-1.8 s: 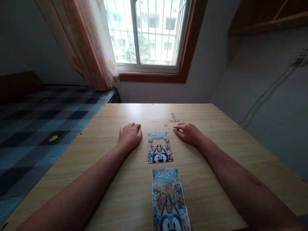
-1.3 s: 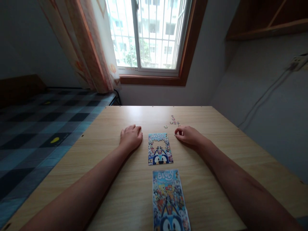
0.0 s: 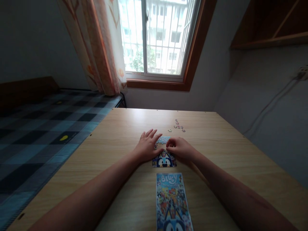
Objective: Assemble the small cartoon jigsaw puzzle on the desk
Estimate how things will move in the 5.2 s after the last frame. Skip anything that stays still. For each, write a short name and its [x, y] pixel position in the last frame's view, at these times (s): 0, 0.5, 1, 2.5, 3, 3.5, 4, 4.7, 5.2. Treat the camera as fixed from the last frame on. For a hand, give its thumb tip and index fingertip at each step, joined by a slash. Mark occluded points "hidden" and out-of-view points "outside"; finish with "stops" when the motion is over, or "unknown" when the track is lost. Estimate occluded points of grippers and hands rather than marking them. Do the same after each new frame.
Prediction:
small jigsaw piece: [177, 123] [177, 123] [177, 123] [177, 123] [177, 123] [177, 123] [177, 123] [184, 123] [184, 124]
left hand: [162, 150]/[162, 135] [163, 150]/[162, 135] [159, 140]/[158, 132] [130, 124]/[124, 120] [125, 120]/[117, 117] [130, 121]/[123, 117] [148, 125]/[142, 119] [148, 125]/[144, 122] [148, 125]/[144, 122]
right hand: [168, 149]/[167, 149] [167, 149]/[167, 148] [175, 133]/[177, 137] [199, 133]/[202, 127] [197, 128]/[200, 124] [191, 124]/[193, 120] [183, 120]/[179, 119] [185, 122]/[185, 122] [183, 124]/[184, 124]

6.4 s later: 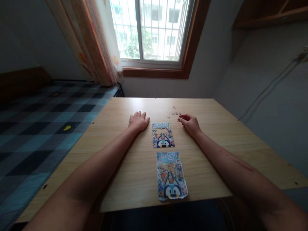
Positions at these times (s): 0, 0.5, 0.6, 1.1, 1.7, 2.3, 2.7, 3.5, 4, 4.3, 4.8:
small jigsaw piece: [179, 120] [168, 126] [168, 126] [164, 131] [163, 133] [164, 131] [165, 130] [162, 133] stops
left hand: [149, 117]/[145, 114] [155, 123]/[156, 119] [158, 124]/[160, 123] [165, 135]/[170, 130] [165, 135]/[168, 132] [164, 133]/[164, 131] [164, 133]/[165, 131] [159, 135]/[158, 133] [158, 132]/[158, 132] stops
right hand: [177, 118]/[178, 117] [167, 126]/[167, 122] [167, 127]/[166, 122] [164, 133]/[163, 119] [163, 135]/[165, 116] [164, 131]/[165, 117] [165, 131]/[165, 116] [165, 135]/[161, 135] [164, 136]/[160, 135] stops

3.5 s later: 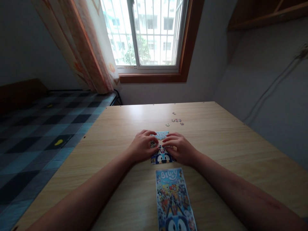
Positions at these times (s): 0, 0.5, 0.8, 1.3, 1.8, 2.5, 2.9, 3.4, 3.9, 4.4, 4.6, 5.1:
left hand: [159, 148]/[158, 145] [158, 145]/[158, 145] [158, 146]/[158, 146] [157, 145]/[157, 146] [154, 138]/[152, 129] [159, 144]/[155, 131] [159, 143]/[155, 131] [157, 141]/[154, 130] [153, 136]/[147, 128] [152, 136]/[147, 128] [151, 136]/[146, 128] [149, 136]/[145, 128]
right hand: [166, 148]/[162, 148] [164, 149]/[160, 148] [164, 150]/[160, 150] [163, 151]/[160, 150] [169, 141]/[164, 138] [169, 142]/[168, 133] [168, 142]/[167, 133] [168, 142]/[167, 132] [176, 131]/[175, 123] [175, 133]/[176, 122] [182, 128]/[184, 117] [187, 129]/[189, 119]

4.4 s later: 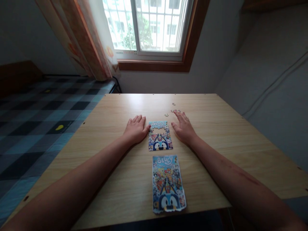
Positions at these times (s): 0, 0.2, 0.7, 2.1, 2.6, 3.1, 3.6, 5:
small jigsaw piece: [180, 115] [180, 115] [180, 115] [185, 124] [177, 124] [162, 130] [159, 129] [157, 132]
left hand: [150, 125]/[145, 118] [149, 125]/[144, 118] [147, 125]/[143, 118] [149, 124]/[148, 120] [148, 122]/[148, 116] [160, 133]/[162, 128] [159, 131]/[159, 129] [156, 133]/[157, 131]
right hand: [173, 123]/[174, 112] [179, 119]/[182, 108] [185, 120]/[188, 111] [186, 125]/[183, 123] [175, 126]/[173, 121] [163, 131]/[163, 124] [164, 128]/[163, 124] [162, 135]/[158, 135]

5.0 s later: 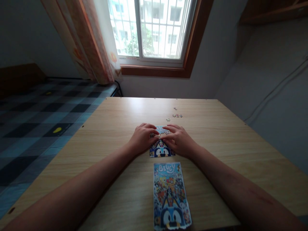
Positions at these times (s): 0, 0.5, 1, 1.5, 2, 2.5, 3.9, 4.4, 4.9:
small jigsaw piece: [178, 116] [178, 116] [178, 116] [178, 116] [178, 116] [178, 116] [181, 125] [160, 129] [159, 130]
left hand: [158, 137]/[159, 136] [153, 135]/[159, 136] [153, 137]/[160, 137] [142, 125]/[148, 121] [139, 123]/[144, 119] [140, 123]/[144, 120] [140, 123]/[144, 119] [157, 131]/[159, 128] [158, 132]/[159, 130]
right hand: [164, 140]/[160, 140] [180, 123]/[176, 121] [184, 121]/[182, 116] [185, 126]/[186, 116] [183, 125]/[184, 119] [178, 121]/[179, 114] [181, 125]/[182, 126] [162, 130]/[162, 129] [161, 132]/[161, 129]

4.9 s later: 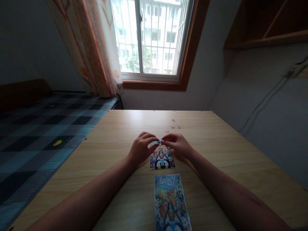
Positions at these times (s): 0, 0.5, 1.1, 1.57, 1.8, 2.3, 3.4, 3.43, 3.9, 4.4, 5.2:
left hand: [159, 144]/[160, 141] [158, 143]/[159, 141] [159, 145]/[159, 143] [159, 144]/[159, 141] [160, 145]/[160, 143] [160, 148]/[159, 139] [160, 152]/[160, 141] [160, 151]/[160, 141] [158, 150]/[161, 146] stops
right hand: [162, 143]/[162, 141] [162, 143]/[162, 141] [161, 143]/[163, 141] [163, 146]/[161, 145] [163, 146]/[161, 146] [165, 146]/[163, 147] [164, 146]/[160, 148] stops

